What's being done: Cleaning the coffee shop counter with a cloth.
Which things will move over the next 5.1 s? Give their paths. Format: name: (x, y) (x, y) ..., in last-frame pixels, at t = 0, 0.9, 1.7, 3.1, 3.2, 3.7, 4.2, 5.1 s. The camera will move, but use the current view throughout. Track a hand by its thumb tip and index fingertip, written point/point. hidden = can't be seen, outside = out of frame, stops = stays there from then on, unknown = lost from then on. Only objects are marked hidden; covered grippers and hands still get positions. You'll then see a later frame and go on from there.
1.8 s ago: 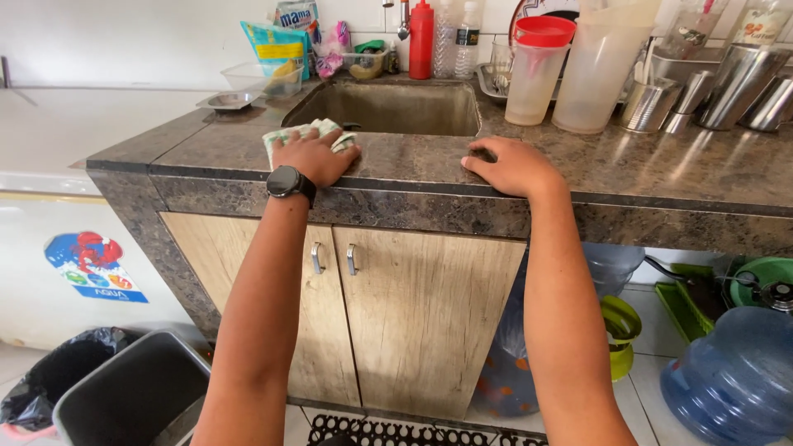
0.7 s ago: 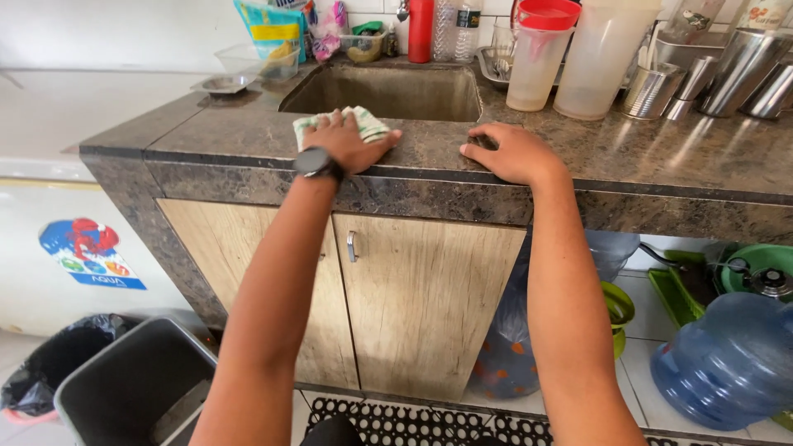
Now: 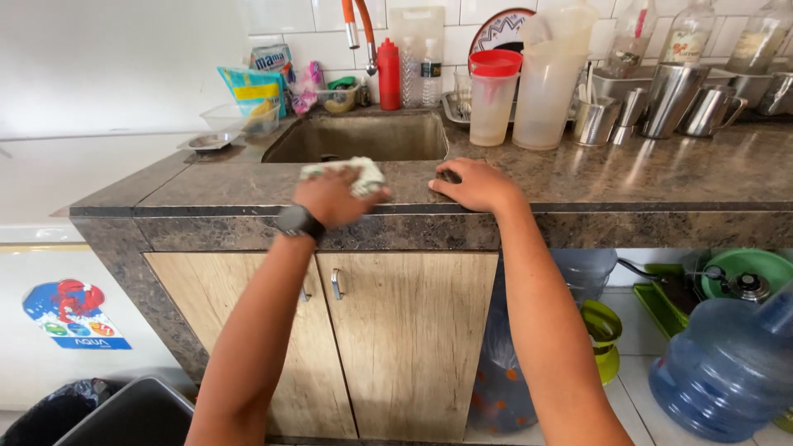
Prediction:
white and green checked cloth: (347, 175) (316, 164) (311, 158) (374, 176) (331, 170) (364, 178) (379, 180) (289, 157)
left hand: (388, 190)/(360, 169) (350, 177)/(325, 164) (344, 167)/(329, 171) (394, 192)/(385, 174) (353, 181)/(330, 169) (379, 198)/(375, 177) (395, 198)/(383, 186) (322, 165)/(296, 163)

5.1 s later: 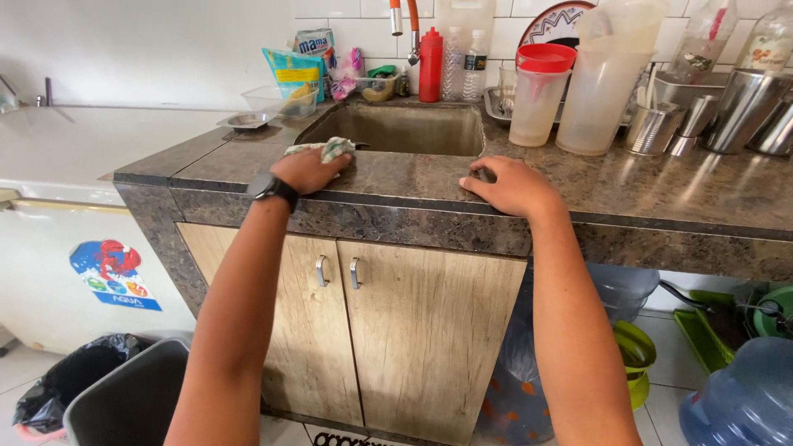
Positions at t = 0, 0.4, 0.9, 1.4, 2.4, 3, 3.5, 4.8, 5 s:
white and green checked cloth: (322, 151) (370, 158) (354, 163) (348, 163) (349, 158) (392, 163) (343, 160) (332, 164) (381, 168)
left hand: (353, 161)/(329, 157) (398, 171)/(373, 171) (379, 170)/(361, 169) (373, 177)/(353, 169) (379, 173)/(358, 167) (422, 177)/(405, 167) (374, 173)/(354, 161) (365, 173)/(343, 170) (409, 189)/(391, 177)
right hand: (461, 180)/(473, 171) (465, 180)/(475, 172) (463, 182)/(478, 173) (468, 183)/(479, 174) (465, 188)/(477, 179) (466, 186)/(475, 177) (475, 185)/(474, 177) (475, 171)/(486, 174) (471, 182)/(487, 176)

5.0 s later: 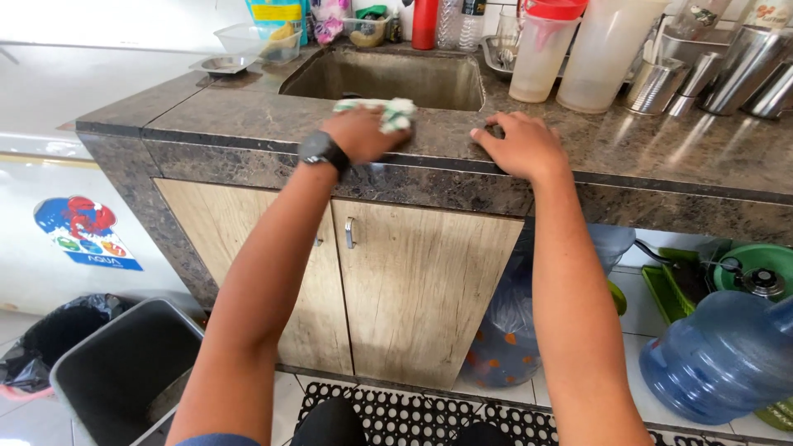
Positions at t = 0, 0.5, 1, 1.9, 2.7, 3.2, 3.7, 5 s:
white and green checked cloth: (378, 111) (348, 101) (273, 100) (409, 119) (358, 139) (316, 111) (380, 143) (454, 124)
left hand: (408, 136)/(387, 122) (377, 123)/(355, 114) (312, 115)/(283, 111) (433, 134)/(418, 121) (394, 164)/(382, 123) (351, 127)/(333, 111) (365, 88)/(389, 100) (334, 127)/(315, 123)
right hand: (475, 130)/(491, 124) (479, 129)/(492, 124) (483, 127)/(494, 127) (486, 132)/(494, 125) (484, 131)/(495, 128) (481, 122)/(490, 123) (479, 131)/(491, 132) (435, 131)/(449, 112)

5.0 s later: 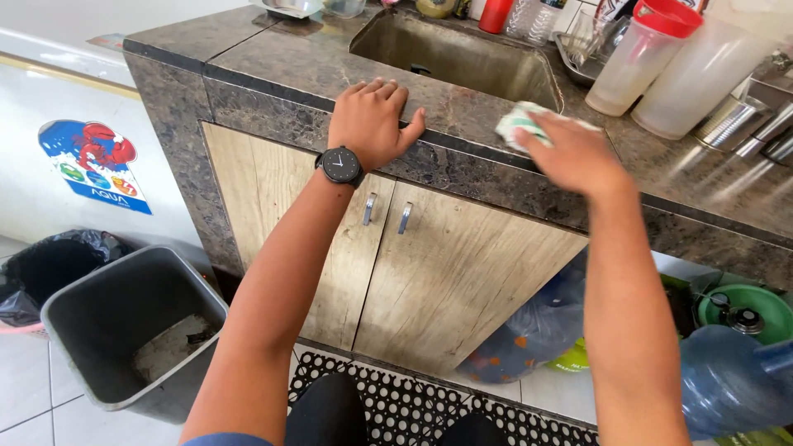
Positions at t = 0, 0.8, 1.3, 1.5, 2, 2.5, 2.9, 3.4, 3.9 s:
white and green checked cloth: (535, 128) (591, 160) (571, 143) (597, 142) (581, 132) (607, 138) (629, 141) (649, 144) (635, 147)
left hand: (418, 106)/(395, 97) (413, 107)/(391, 92) (415, 105)/(394, 90) (413, 109)/(390, 96) (414, 102)/(398, 94) (414, 104)/(397, 101) (410, 102)/(392, 93) stops
right hand: (520, 132)/(529, 114) (581, 164)/(590, 141) (560, 155)/(564, 127) (578, 146)/(600, 127) (568, 133)/(577, 116) (585, 137)/(597, 125) (614, 137)/(621, 128) (633, 142)/(649, 132) (624, 148)/(637, 135)

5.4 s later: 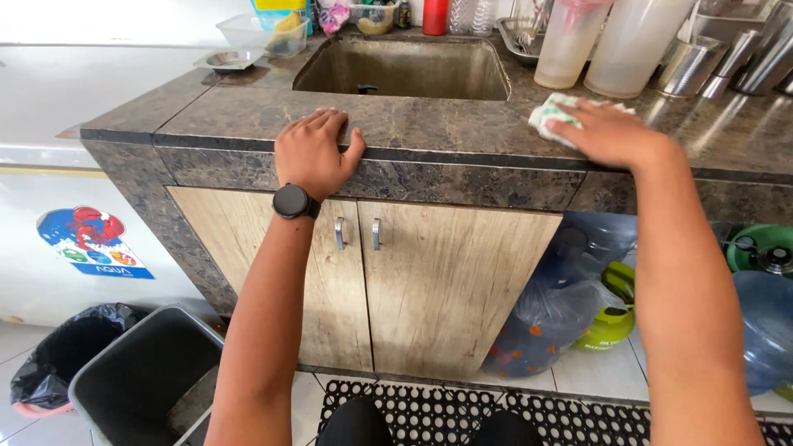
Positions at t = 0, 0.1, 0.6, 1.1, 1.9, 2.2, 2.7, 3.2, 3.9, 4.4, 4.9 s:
white and green checked cloth: (567, 119) (568, 108) (555, 116) (561, 118) (615, 119) (577, 129) (535, 125) (573, 124) (618, 108) (615, 111) (621, 116)
right hand: (543, 119)/(561, 106) (542, 111)/(563, 100) (533, 119)/(550, 105) (544, 117)/(558, 107) (601, 126)/(610, 106) (570, 140)/(568, 113) (528, 137)/(517, 115) (571, 137)/(563, 118) (595, 110)/(601, 96) (598, 122)/(601, 102) (613, 131)/(615, 106)

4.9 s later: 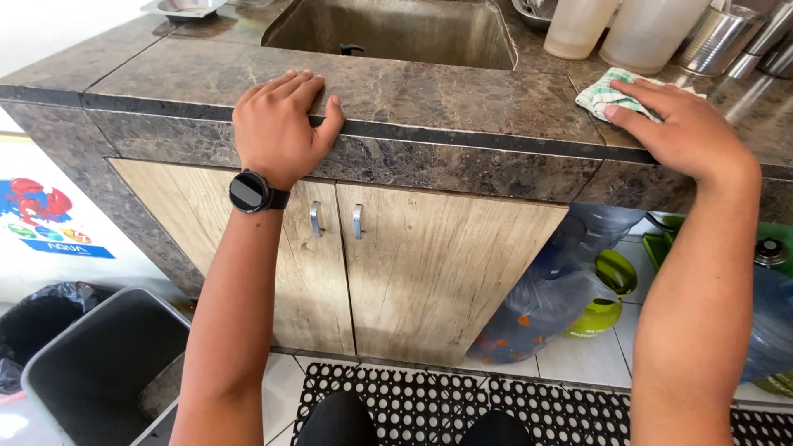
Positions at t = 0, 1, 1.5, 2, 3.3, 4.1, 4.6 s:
white and green checked cloth: (624, 97) (645, 58) outside outside stops
left hand: (332, 94)/(317, 79) (322, 21)/outside (78, 388)/(121, 331) outside outside outside outside
right hand: (614, 113)/(619, 85) (617, 83)/(626, 38) outside outside outside outside outside

